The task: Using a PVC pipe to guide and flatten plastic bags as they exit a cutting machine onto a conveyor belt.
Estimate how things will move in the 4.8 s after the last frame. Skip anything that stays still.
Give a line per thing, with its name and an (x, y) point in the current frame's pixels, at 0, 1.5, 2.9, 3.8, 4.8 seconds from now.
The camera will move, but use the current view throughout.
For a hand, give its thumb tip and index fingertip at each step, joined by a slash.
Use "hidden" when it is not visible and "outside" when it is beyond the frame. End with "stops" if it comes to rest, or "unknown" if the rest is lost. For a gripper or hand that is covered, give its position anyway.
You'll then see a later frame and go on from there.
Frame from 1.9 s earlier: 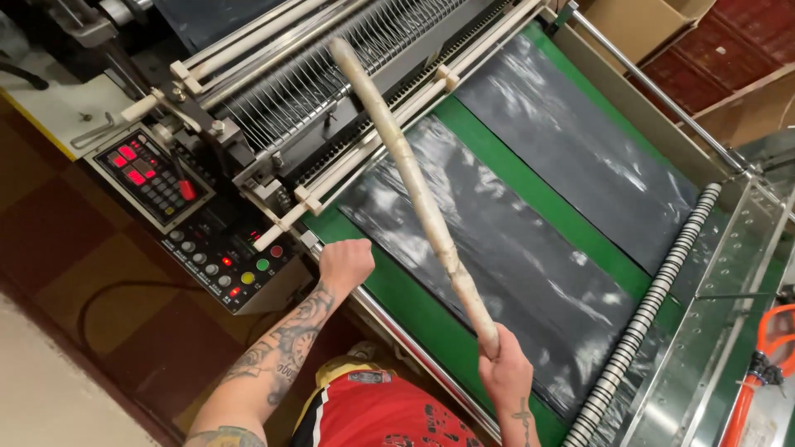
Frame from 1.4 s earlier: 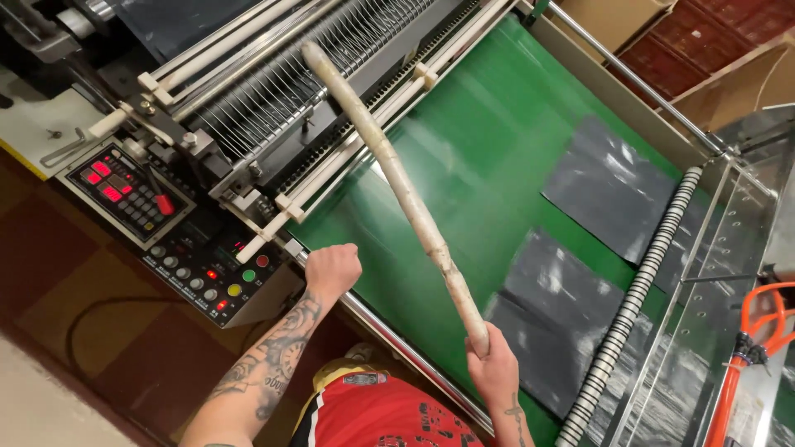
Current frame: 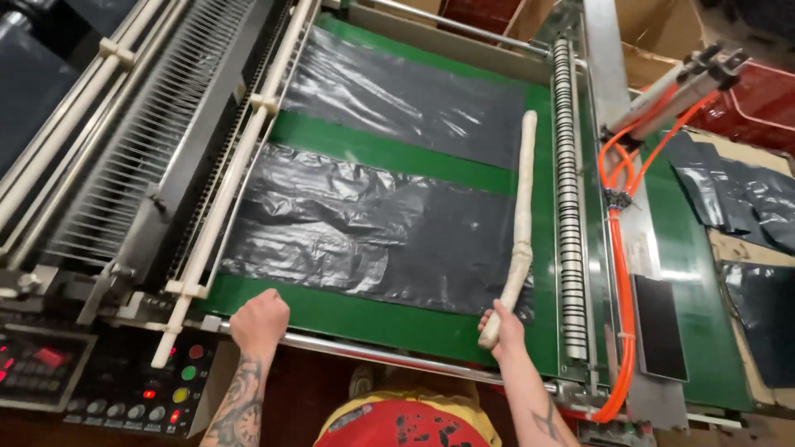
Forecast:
bent white tape-wrapped PVC pipe: (523, 230) (319, 152) (331, 181) (502, 227) (341, 163)
left hand: (268, 307)/(278, 309) (279, 306)/(282, 309) (275, 301)/(278, 306) (272, 299)/(275, 305) (294, 282)/(281, 279)
right hand: (495, 301)/(493, 308) (331, 281)/(340, 274) (380, 313)/(386, 290) (468, 306)/(471, 305) (361, 286)/(369, 275)

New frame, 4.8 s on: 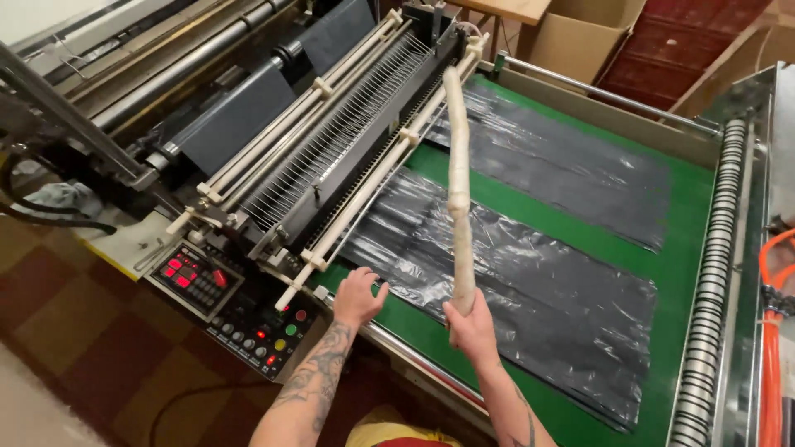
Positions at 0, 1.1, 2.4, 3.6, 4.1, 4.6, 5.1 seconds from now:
bent white tape-wrapped PVC pipe: (458, 192) (531, 241) (602, 298) (507, 226) (618, 294) (516, 199) (452, 186)
left hand: (389, 286)/(379, 281) (382, 291)/(382, 284) (393, 304)/(381, 295) (378, 282)/(373, 277) (386, 292)/(379, 286) (381, 287)/(377, 278) (380, 285)/(376, 280)
right hand: (445, 305)/(455, 299) (483, 355)/(500, 341) (543, 386)/(569, 380) (476, 330)/(494, 318) (559, 355)/(575, 355) (489, 327)/(507, 308) (451, 305)/(457, 293)

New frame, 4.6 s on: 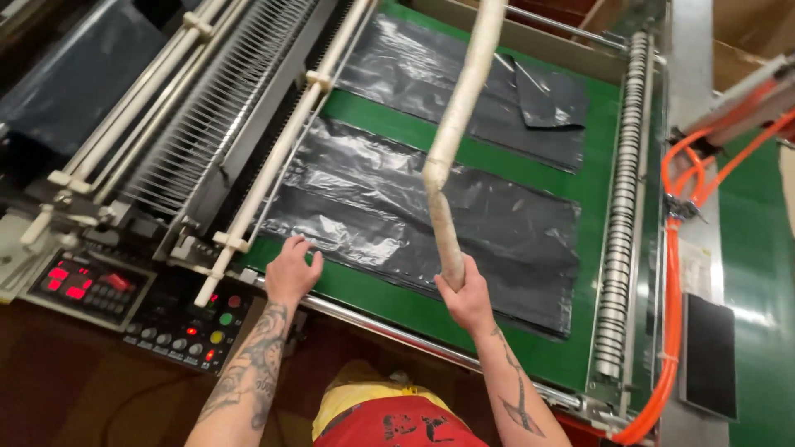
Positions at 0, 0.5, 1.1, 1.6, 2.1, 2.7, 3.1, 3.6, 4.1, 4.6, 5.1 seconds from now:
bent white tape-wrapped PVC pipe: (446, 143) (376, 136) (558, 221) (454, 150) (383, 139) (549, 229) (487, 198) (382, 152) (502, 190) (550, 228) (406, 152)
right hand: (435, 279)/(450, 256) (394, 266)/(399, 252) (516, 287)/(536, 279) (444, 282)/(461, 261) (404, 267)/(413, 250) (500, 299)/(516, 294) (466, 301)/(483, 285) (410, 281)/(421, 257) (470, 285)/(485, 280) (503, 309)/(515, 292) (419, 286)/(428, 270)

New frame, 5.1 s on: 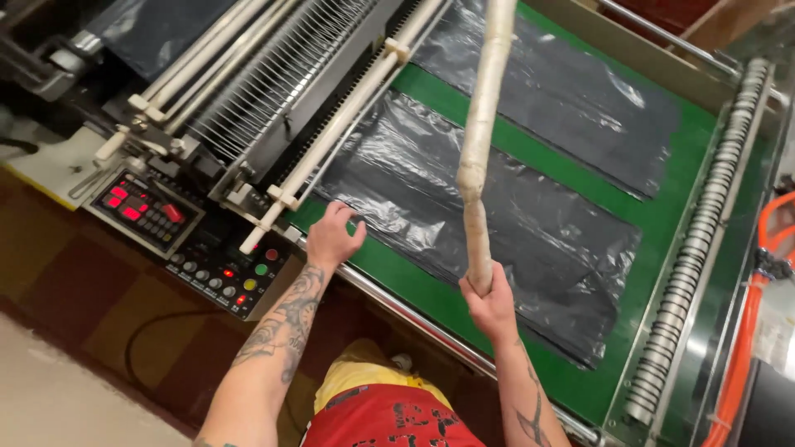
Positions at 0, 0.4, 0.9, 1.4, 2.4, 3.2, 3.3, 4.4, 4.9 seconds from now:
bent white tape-wrapped PVC pipe: (478, 143) (481, 152) (589, 244) (555, 181) (476, 205) (472, 197) (475, 199) (471, 151) (583, 255)
right hand: (460, 282)/(472, 268) (451, 263)/(457, 259) (525, 316)/(545, 315) (486, 311)/(506, 298) (442, 320)/(454, 314) (441, 318)/(455, 311) (440, 322)/(456, 310) (452, 274)/(466, 262) (516, 318)/(538, 317)

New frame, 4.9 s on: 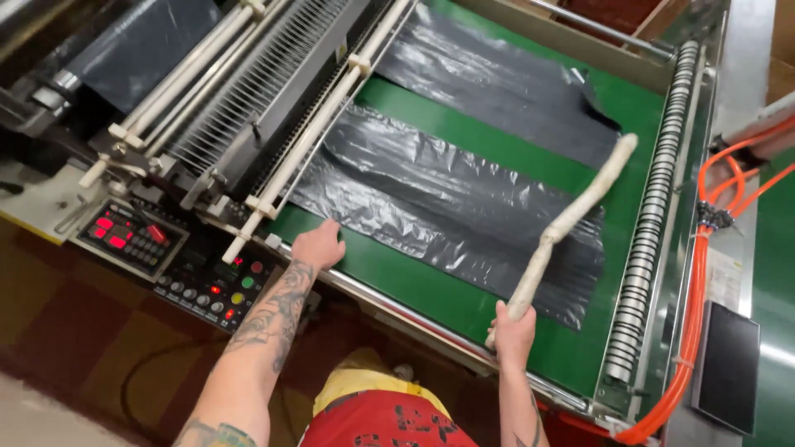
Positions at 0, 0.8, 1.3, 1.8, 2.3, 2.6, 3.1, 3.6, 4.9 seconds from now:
bent white tape-wrapped PVC pipe: (553, 236) (501, 193) (408, 133) (462, 147) (553, 229) (527, 196) (392, 135) (492, 172) (414, 133)
left hand: (340, 245)/(336, 232) (340, 228)/(337, 215) (339, 233)/(335, 216) (339, 235)/(336, 222) (349, 243)/(341, 239) (348, 238)/(339, 241) stops
right hand: (498, 304)/(520, 301) (463, 309)/(473, 305) (419, 271)/(433, 256) (437, 265)/(447, 263) (500, 313)/(519, 310) (484, 312)/(501, 304) (423, 283)/(436, 269) (451, 264)/(463, 261) (436, 267)/(443, 263)

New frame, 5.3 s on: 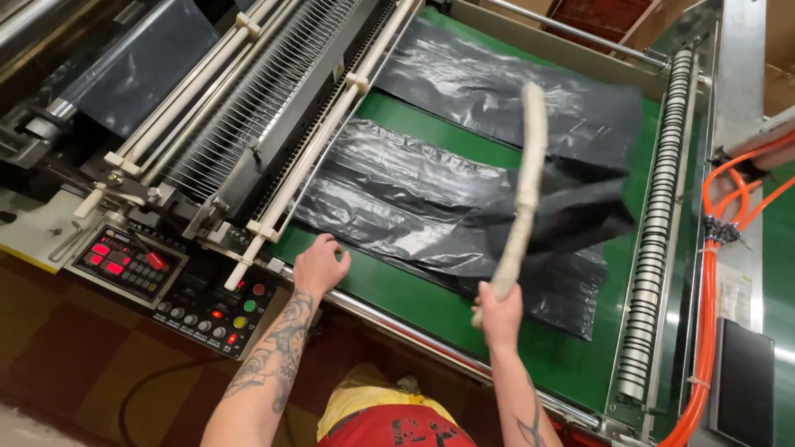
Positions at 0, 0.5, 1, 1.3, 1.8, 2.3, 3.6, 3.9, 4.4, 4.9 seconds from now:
bent white tape-wrapped PVC pipe: (527, 202) (554, 228) (454, 138) (421, 136) (558, 231) (540, 245) (572, 219) (533, 195) (421, 130) (474, 165)
right hand: (482, 286)/(496, 282) (512, 298)/(524, 297) (444, 272)/(461, 260) (425, 261)/(432, 258) (512, 310)/(530, 310) (491, 324)/(499, 323) (522, 289)/(529, 292) (485, 270)/(495, 264) (430, 271)/(437, 257) (450, 259)/(458, 260)

